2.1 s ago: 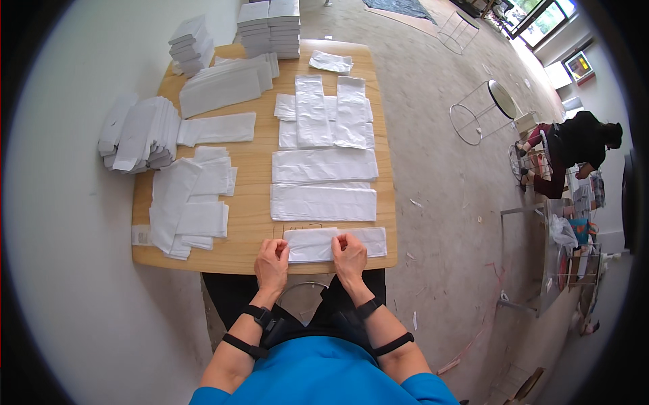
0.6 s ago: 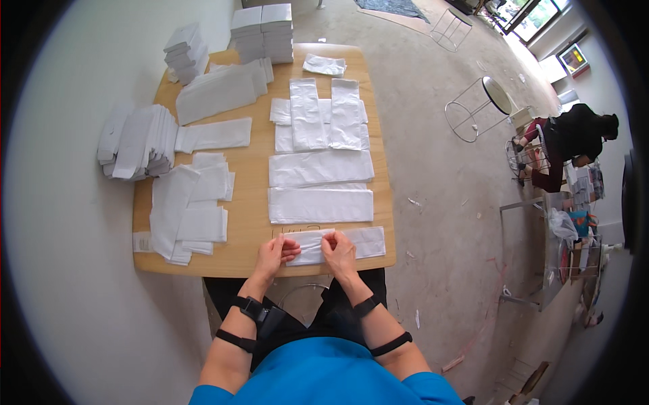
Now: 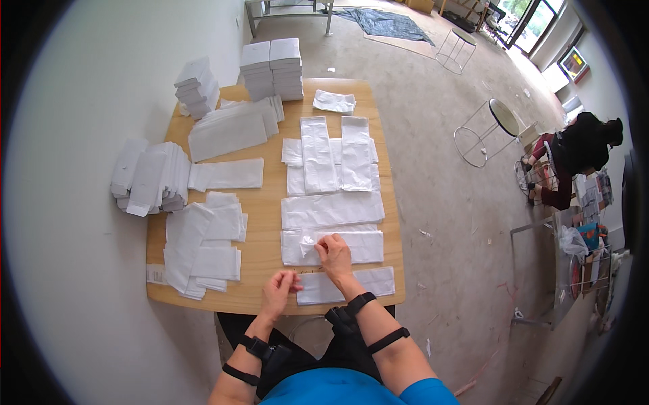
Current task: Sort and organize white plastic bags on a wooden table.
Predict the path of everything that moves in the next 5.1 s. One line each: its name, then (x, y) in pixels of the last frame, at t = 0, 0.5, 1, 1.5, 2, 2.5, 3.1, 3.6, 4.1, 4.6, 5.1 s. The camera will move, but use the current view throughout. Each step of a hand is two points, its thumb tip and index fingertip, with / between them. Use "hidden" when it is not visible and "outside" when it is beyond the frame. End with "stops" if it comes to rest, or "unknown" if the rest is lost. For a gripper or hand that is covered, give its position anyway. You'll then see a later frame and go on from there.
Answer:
white plastic bag: (347, 285) (347, 285) (347, 285) (347, 285) (347, 285) (347, 285) (347, 285) (347, 285) (347, 285) (347, 285) (366, 288)
white plastic bag: (327, 246) (337, 246) (306, 301) (301, 290) (298, 289) (299, 292) (301, 293) (302, 293) (303, 294) (287, 298) (288, 298)
left hand: (293, 273)/(298, 277) (307, 241)/(304, 244) (250, 286)/(253, 286) (251, 278)/(250, 281) (282, 290)/(276, 284) (324, 285)/(327, 285) (329, 286)/(327, 286) (324, 283)/(321, 288) (324, 284)/(321, 289) (212, 286)/(209, 288) (341, 290)/(340, 283)
right hand: (316, 247)/(321, 247) (318, 258)/(302, 265) (357, 285)/(354, 285) (343, 278)/(348, 277) (341, 279)/(349, 279) (339, 281)/(346, 280) (333, 289)/(338, 290) (336, 285)/(348, 277) (345, 284)/(343, 275) (343, 281)/(344, 273) (390, 277)/(397, 278)

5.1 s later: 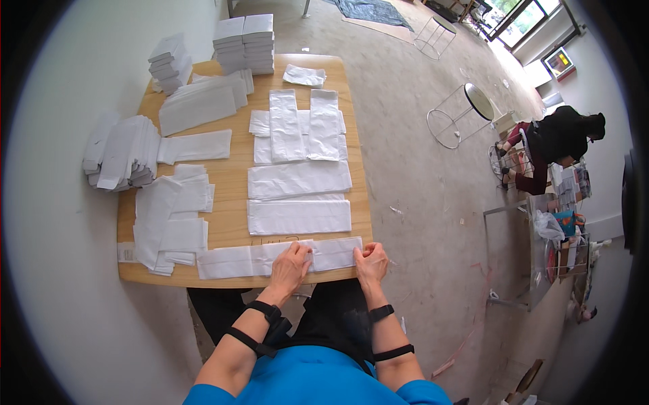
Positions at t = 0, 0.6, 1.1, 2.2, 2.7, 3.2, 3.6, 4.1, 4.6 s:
white plastic bag: (335, 253) (326, 254) (290, 257) (290, 256) (287, 256) (290, 257) hidden hidden hidden
white plastic bag: (253, 260) (244, 262) (244, 262) (244, 262) (240, 263) (216, 274) (259, 276) (289, 261) (292, 258)
left hand: (310, 261)/(309, 254) (308, 266)/(304, 247) (277, 256)/(267, 245) (264, 253)/(266, 252) (231, 254)/(228, 249) (228, 267)/(224, 270) (272, 284)/(256, 252) (271, 282)/(259, 253) (271, 281)/(264, 254)
right hand: (360, 249)/(367, 250) (343, 250)/(353, 241) (301, 263)/(307, 251) (319, 248)/(322, 249) (310, 253)/(311, 251) (272, 275)/(275, 272) (326, 249)/(323, 249) (343, 245)/(339, 244) (346, 247)/(349, 247)

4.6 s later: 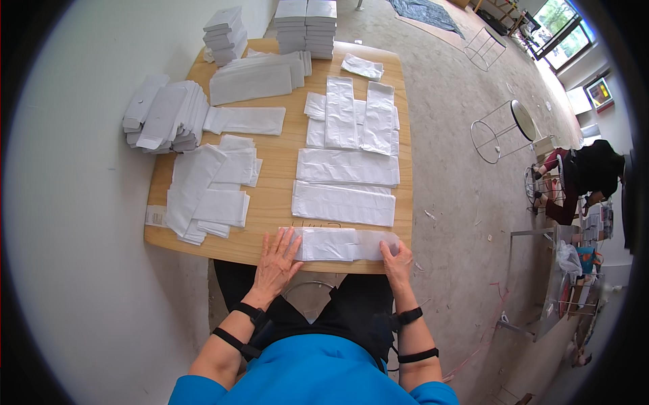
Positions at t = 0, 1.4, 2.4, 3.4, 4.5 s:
white plastic bag: (343, 244) (346, 244) (353, 244) (354, 245) (379, 244)
left hand: (301, 265)/(300, 237) (272, 239)/(272, 241) (305, 246)/(304, 242) (305, 264)/(315, 224) (308, 240)/(310, 236)
right hand: (382, 243)/(384, 243) (319, 241)/(313, 236) (341, 242)/(352, 240) (341, 259)/(340, 230) (314, 207)/(320, 206)

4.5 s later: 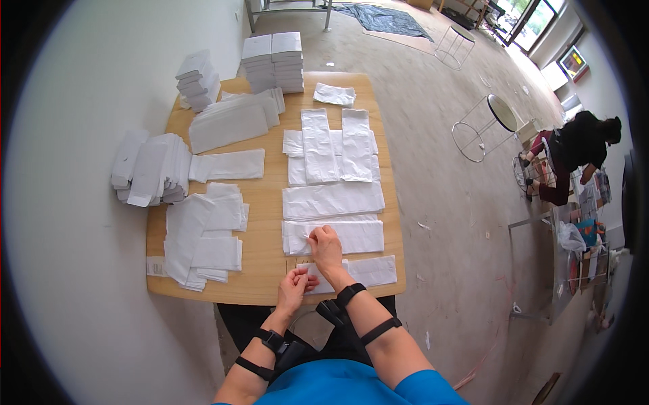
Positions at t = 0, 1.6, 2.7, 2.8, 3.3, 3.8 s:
white plastic bag: (333, 237) (297, 277) stops
left hand: (305, 273)/(307, 269) (251, 275)/(250, 276) (336, 276)/(334, 277) stops
right hand: (307, 241)/(313, 239) (345, 275)/(347, 277) (340, 279)/(343, 280) stops

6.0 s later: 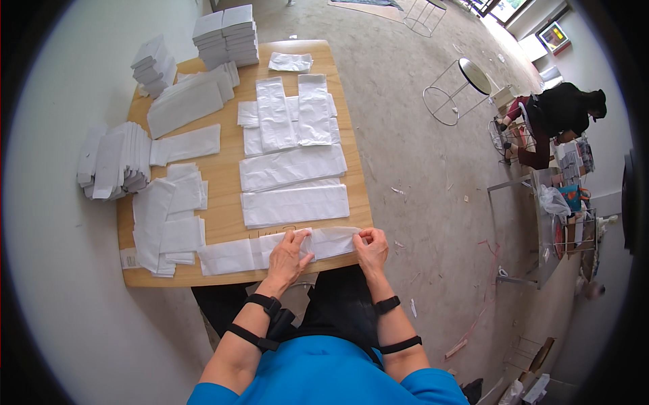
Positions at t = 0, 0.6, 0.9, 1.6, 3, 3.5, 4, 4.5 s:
white plastic bag: (336, 241) (287, 248) (288, 249) (288, 248) (286, 249) hidden hidden hidden
white plastic bag: (253, 254) (230, 259) (230, 259) (230, 259) (228, 258) (260, 264) (295, 251) (300, 248)
left hand: (311, 255)/(308, 235) (278, 251)/(263, 238) (270, 246)/(252, 230) (264, 245)/(254, 230) (215, 264)/(210, 268) (270, 278)/(252, 257) (276, 280)/(258, 247) (278, 278)/(262, 245)
right hand: (356, 236)/(363, 237) (285, 265)/(296, 235) (319, 240)/(322, 240) (315, 237)/(319, 241) (301, 266)/(301, 263) (313, 239)/(309, 244) (351, 231)/(347, 235) (356, 228)/(356, 231)

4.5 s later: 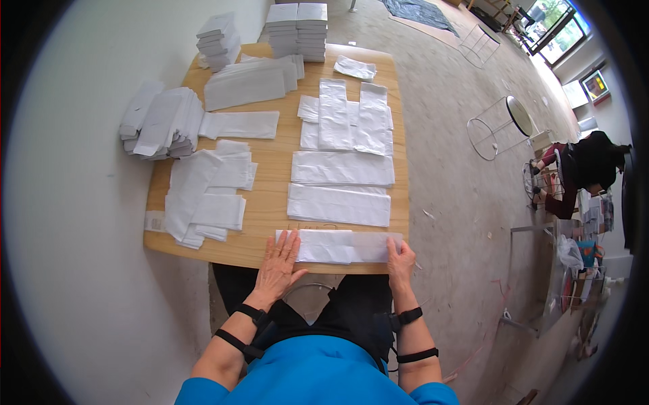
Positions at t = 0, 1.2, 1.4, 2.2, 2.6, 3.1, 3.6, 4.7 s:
left hand: (304, 273)/(298, 237) (291, 252)/(287, 248) (292, 259)/(287, 250) (292, 250)/(285, 249) (281, 243)/(277, 246) (306, 248)/(306, 243) (301, 245)/(302, 240) (282, 238)/(284, 235)
right hand: (390, 239)/(388, 242) (315, 242)/(312, 238) (315, 242)/(312, 238) (312, 241)/(312, 238) (312, 238)/(312, 239) (340, 241)/(340, 246) (346, 241)/(346, 248) (320, 210)/(328, 206)

